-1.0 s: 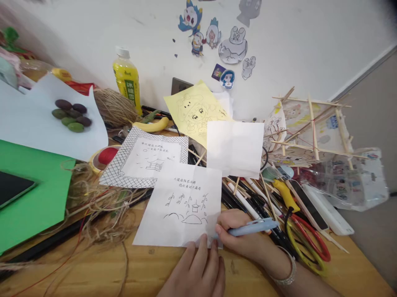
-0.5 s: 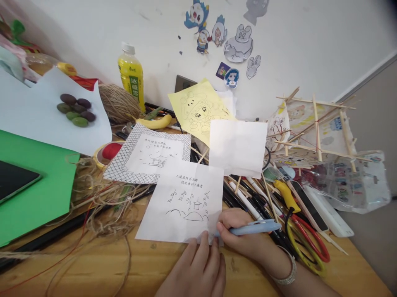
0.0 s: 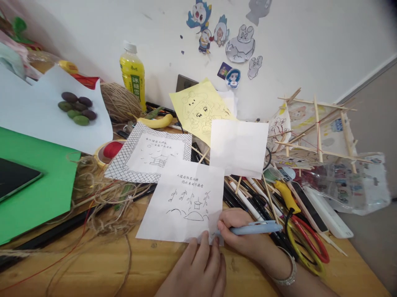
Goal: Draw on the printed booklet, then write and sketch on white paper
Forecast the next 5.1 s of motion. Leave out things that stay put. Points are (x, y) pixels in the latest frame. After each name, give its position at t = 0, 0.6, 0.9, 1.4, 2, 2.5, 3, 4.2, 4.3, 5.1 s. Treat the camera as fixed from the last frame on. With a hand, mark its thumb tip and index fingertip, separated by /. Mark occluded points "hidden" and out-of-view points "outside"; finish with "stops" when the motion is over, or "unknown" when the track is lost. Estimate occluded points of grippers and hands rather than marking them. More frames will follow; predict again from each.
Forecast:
light blue pen: (249, 229) (249, 229) (248, 226) (250, 228) (248, 225) (249, 225) (249, 223) (253, 223) (251, 220) (246, 219)
right hand: (220, 221)/(231, 234) (218, 224)/(230, 236) (219, 222)/(229, 236) (219, 219)/(229, 234) (218, 221)/(230, 234) (219, 217)/(229, 231) (221, 217)/(232, 230) (226, 216)/(225, 212) (226, 215)/(226, 219) (220, 212)/(226, 231)

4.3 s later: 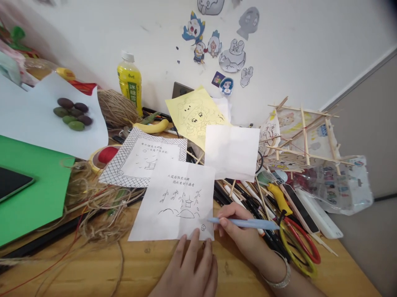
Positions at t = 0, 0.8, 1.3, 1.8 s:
right hand: (220, 218)/(220, 223) (214, 215)/(220, 235) (214, 215)/(216, 234) (216, 214)/(222, 231)

